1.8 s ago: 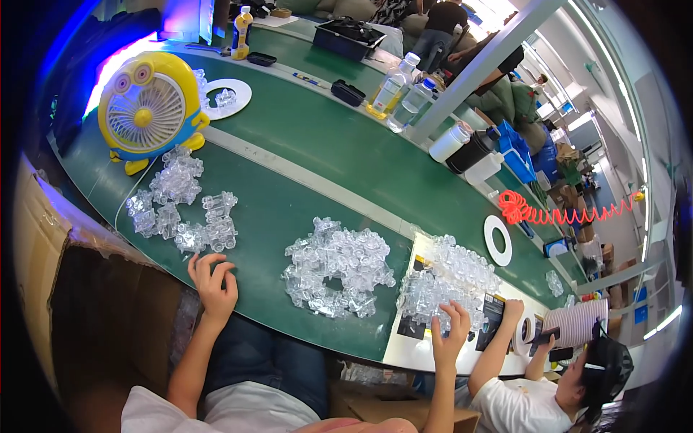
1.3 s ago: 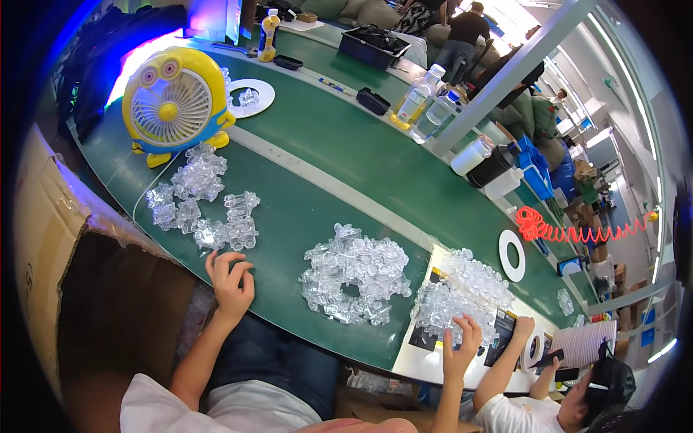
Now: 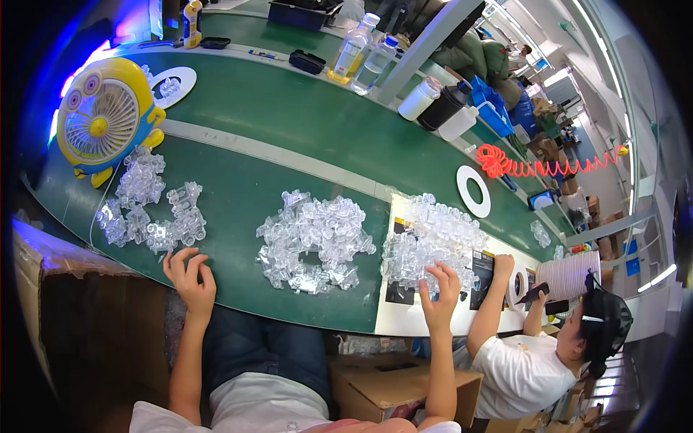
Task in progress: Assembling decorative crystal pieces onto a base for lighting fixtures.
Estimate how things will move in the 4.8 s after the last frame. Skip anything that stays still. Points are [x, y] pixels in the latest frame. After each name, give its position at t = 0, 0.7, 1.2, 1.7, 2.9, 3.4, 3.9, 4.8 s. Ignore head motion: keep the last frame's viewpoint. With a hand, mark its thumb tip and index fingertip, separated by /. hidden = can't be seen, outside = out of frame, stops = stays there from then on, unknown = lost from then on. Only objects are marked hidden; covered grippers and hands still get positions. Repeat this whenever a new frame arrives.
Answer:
cluster of clear crystal pieces: hidden hidden hidden hidden hidden hidden [421, 212] [432, 179]
right hand: [424, 283]/[430, 271] [423, 283]/[429, 272] [423, 283]/[429, 272] [423, 284]/[429, 272] [422, 284]/[429, 271] [424, 284]/[430, 271] [431, 226]/[449, 202] [441, 183]/[449, 172]

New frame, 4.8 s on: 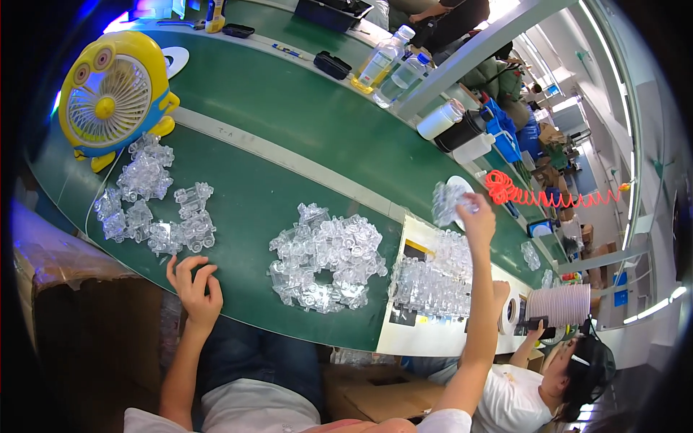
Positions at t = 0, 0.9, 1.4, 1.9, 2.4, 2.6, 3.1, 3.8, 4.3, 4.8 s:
cluster of clear crystal pieces: [447, 204] [460, 188] [457, 186] [453, 183] [450, 182] [451, 179] [448, 176] stops
small cluster of clear crystal pieces: hidden hidden hidden hidden hidden hidden [363, 232] [362, 231] [392, 211] [398, 223]
right hand: [455, 209]/[464, 198] [465, 188]/[474, 182] [460, 184]/[469, 177] [456, 181]/[467, 174] [453, 180]/[464, 172] [452, 178]/[463, 170] [453, 178]/[463, 171] [368, 231]/[375, 221] [396, 221]/[399, 194] [400, 230]/[402, 203]

